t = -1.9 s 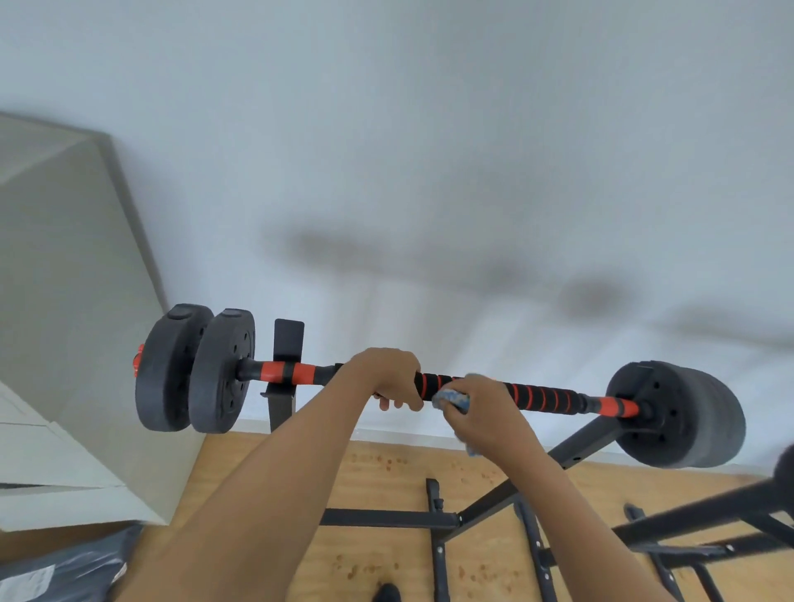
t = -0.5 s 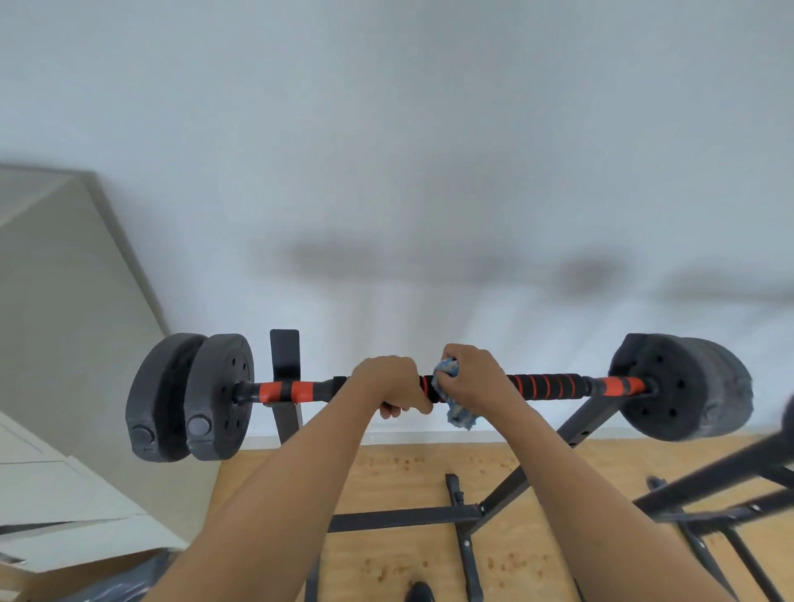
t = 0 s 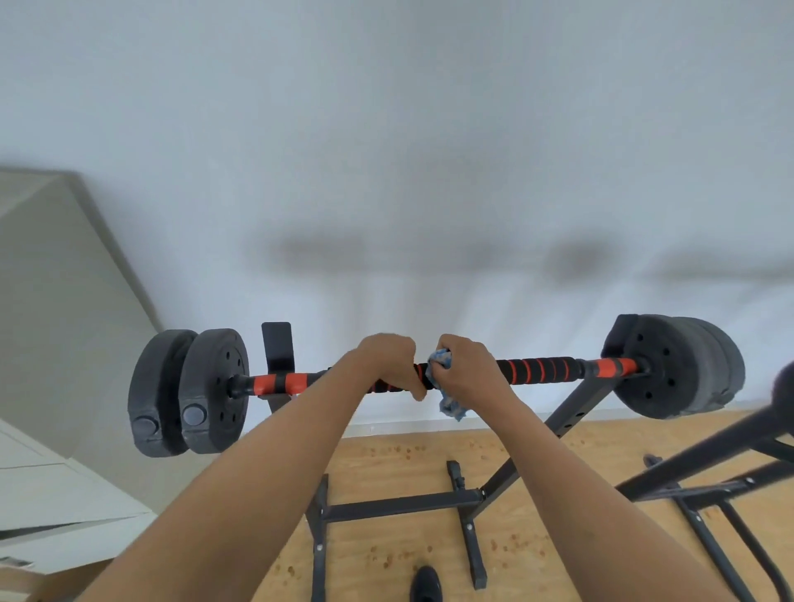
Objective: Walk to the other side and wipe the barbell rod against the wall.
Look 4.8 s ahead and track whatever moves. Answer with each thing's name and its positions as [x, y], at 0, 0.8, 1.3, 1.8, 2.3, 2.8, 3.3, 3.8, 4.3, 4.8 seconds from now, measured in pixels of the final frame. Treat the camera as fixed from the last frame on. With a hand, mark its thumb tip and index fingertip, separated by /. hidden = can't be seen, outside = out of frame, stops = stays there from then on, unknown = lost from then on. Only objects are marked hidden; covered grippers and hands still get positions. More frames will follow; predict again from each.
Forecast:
blue patterned cloth: [445, 384] [443, 379] [446, 384] [450, 383] [452, 383] [452, 378] [458, 348] [462, 363] [455, 354] [450, 356]
left hand: [420, 394]/[402, 383] [409, 371]/[398, 379] [406, 377]/[397, 380] [419, 392]/[410, 395] [425, 407]/[402, 399] [427, 394]/[409, 376] [406, 389]/[408, 384] [423, 387]/[419, 381] [420, 379]/[420, 371] [431, 371]/[419, 365]
right hand: [437, 360]/[442, 365] [438, 357]/[439, 358] [439, 362]/[441, 361] [442, 358]/[443, 362] [440, 360]/[442, 359] [438, 358]/[445, 359] [452, 336]/[448, 332] [456, 358]/[463, 369] [452, 345]/[465, 361] [454, 347]/[458, 360]

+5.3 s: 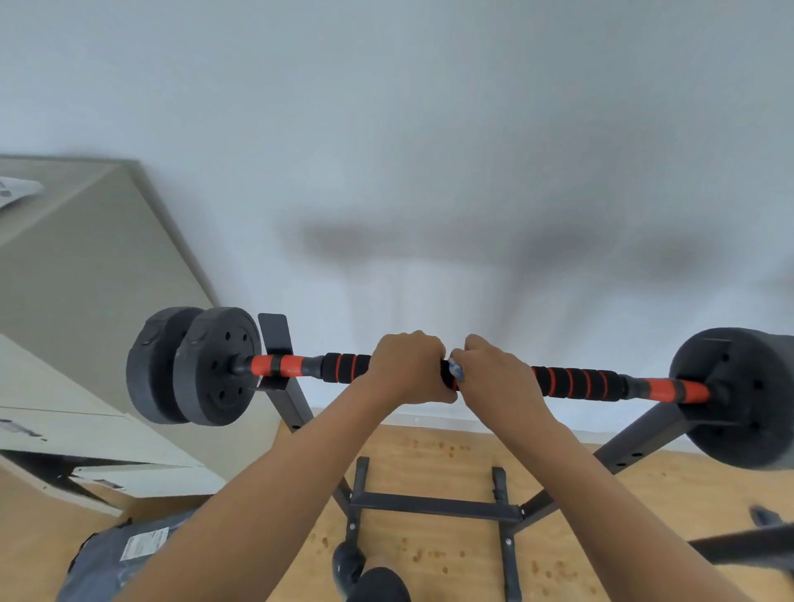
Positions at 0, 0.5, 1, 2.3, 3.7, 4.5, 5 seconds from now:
blue patterned cloth: [455, 370] [455, 374] [455, 378] [453, 378] [486, 381] [482, 397] [487, 403]
left hand: [438, 385]/[423, 376] [437, 395]/[427, 385] [440, 395]/[426, 390] [440, 389]/[427, 380] [449, 393]/[435, 393] [445, 386]/[439, 391] [454, 403]/[439, 398]
right hand: [466, 364]/[467, 372] [465, 378]/[462, 374] [467, 384]/[461, 381] [474, 385]/[456, 372] [470, 355]/[479, 353] [472, 374]/[480, 366] [477, 380]/[482, 375]

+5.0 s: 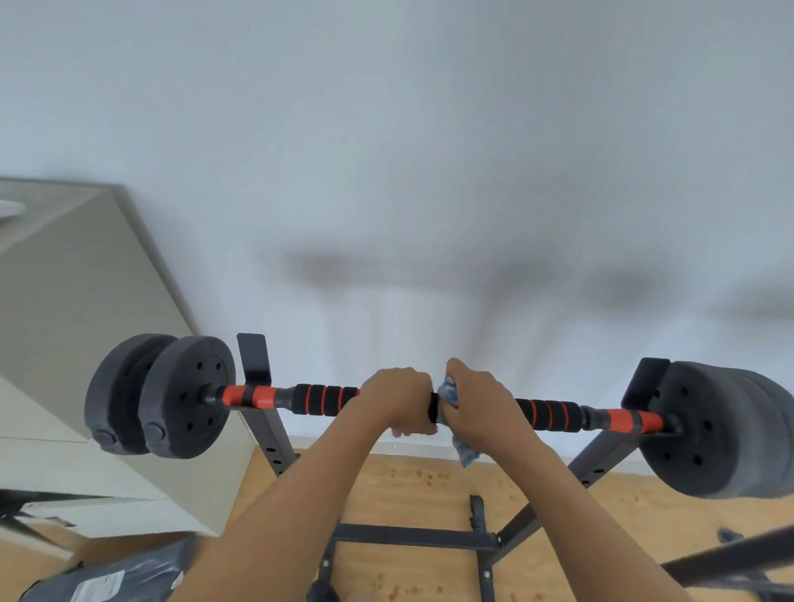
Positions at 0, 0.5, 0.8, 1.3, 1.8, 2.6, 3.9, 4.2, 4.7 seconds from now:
blue patterned cloth: [455, 417] [456, 419] [454, 412] [455, 413] [458, 415] [454, 410] [484, 380] [477, 399] [472, 399]
left hand: [426, 419]/[411, 414] [443, 425]/[427, 384] [421, 402]/[410, 407] [423, 417]/[407, 419] [433, 432]/[415, 424] [409, 408]/[408, 412] [433, 413]/[424, 403] [432, 418]/[426, 413] [446, 423]/[428, 416]
right hand: [446, 396]/[451, 390] [444, 393]/[450, 391] [446, 388]/[452, 384] [446, 391]/[452, 386] [447, 391]/[454, 386] [448, 386]/[452, 382] [470, 382]/[474, 389] [490, 405]/[474, 410] [473, 404]/[470, 403]

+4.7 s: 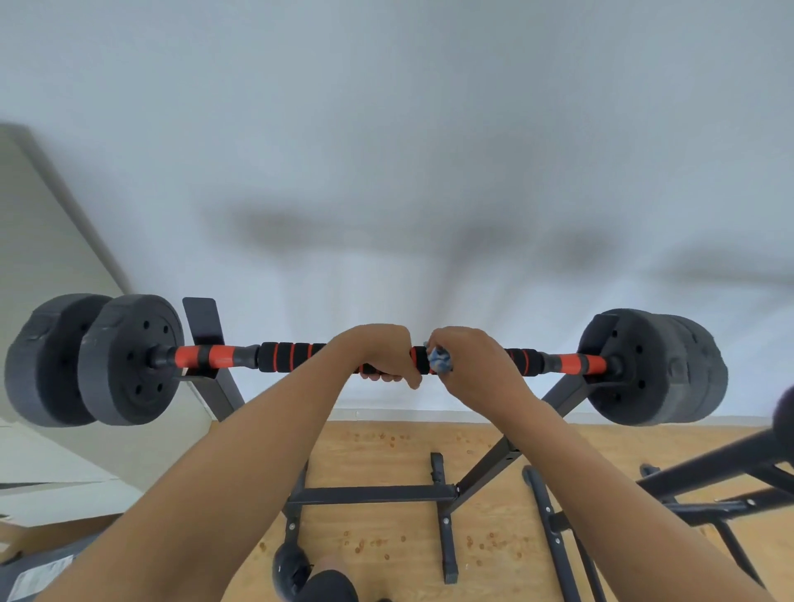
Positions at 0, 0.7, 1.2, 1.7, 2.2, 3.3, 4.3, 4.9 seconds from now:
left hand: [413, 383]/[394, 377] [422, 382]/[412, 375] [415, 354]/[403, 357] [414, 352]/[397, 357] [411, 353]/[391, 357] [402, 350]/[391, 356] [430, 371]/[400, 354] [430, 380]/[396, 353]
right hand: [439, 363]/[436, 363] [445, 362]/[435, 352] [454, 364]/[437, 361] [440, 360]/[436, 355] [443, 356]/[436, 349] stops

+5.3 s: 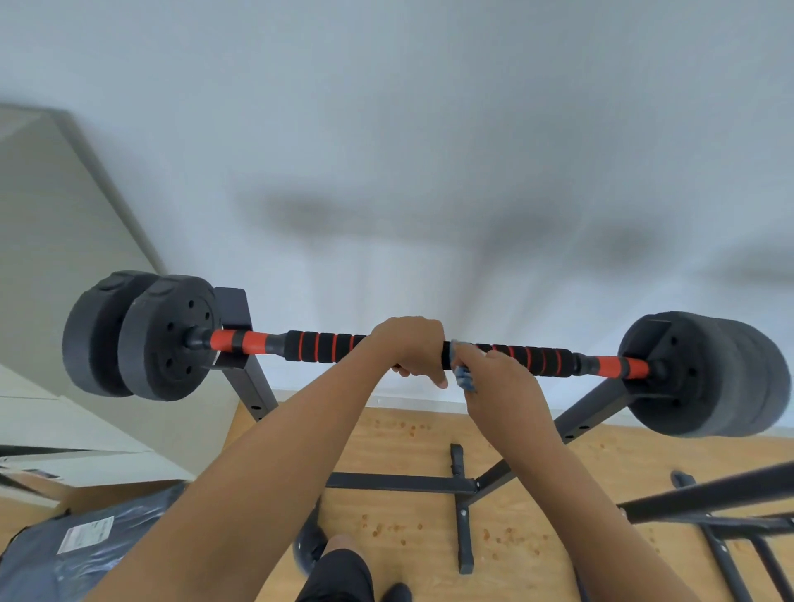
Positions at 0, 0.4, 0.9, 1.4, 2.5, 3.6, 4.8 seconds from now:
blue patterned cloth: [463, 374] [494, 353] [482, 346] [482, 352] [480, 348] [482, 348] [498, 343]
left hand: [440, 380]/[419, 366] [429, 368]/[425, 361] [435, 371]/[427, 361] [426, 375]/[430, 376] [441, 369]/[433, 368] [450, 374]/[438, 374] [469, 379]/[460, 354]
right hand: [473, 378]/[460, 362] [483, 357]/[484, 351] [481, 352]/[483, 351] [478, 358]/[484, 352] [487, 359]/[482, 354] [487, 362]/[484, 355] [501, 345]/[515, 357]

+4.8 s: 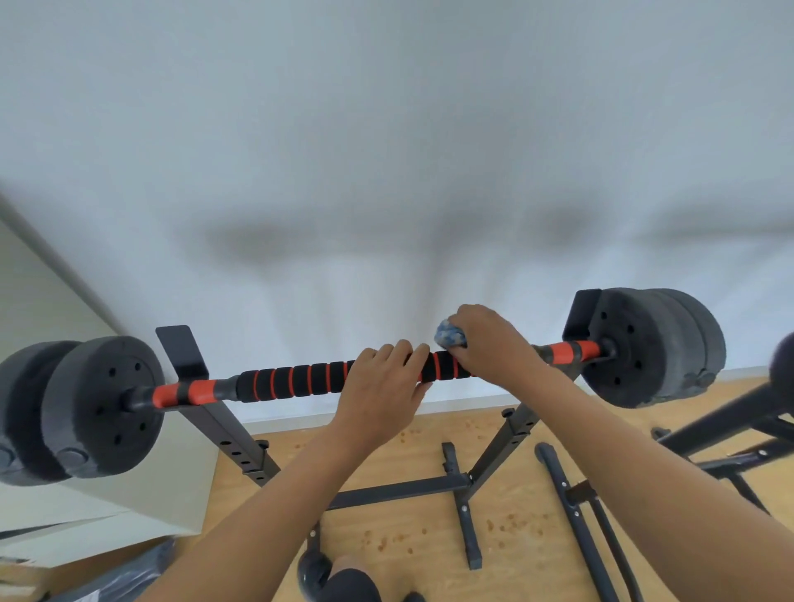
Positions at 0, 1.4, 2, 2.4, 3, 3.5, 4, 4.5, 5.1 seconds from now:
barbell with black and orange bar and grey plates: [392, 371] [389, 357] stops
left hand: [427, 374]/[416, 353] [434, 377]/[406, 367] [449, 365]/[419, 361] [447, 370]/[419, 368] [439, 380]/[417, 374] [435, 379]/[407, 370] [426, 359]/[409, 360] [424, 352]/[411, 357] [425, 361]/[404, 361]
right hand: [453, 337]/[466, 346] [458, 348]/[458, 343] [449, 344]/[453, 343] [441, 343]/[449, 344] [440, 340]/[448, 341] [445, 344]/[448, 342] [435, 338]/[445, 340] [443, 346]/[446, 340] [446, 343]/[449, 339]

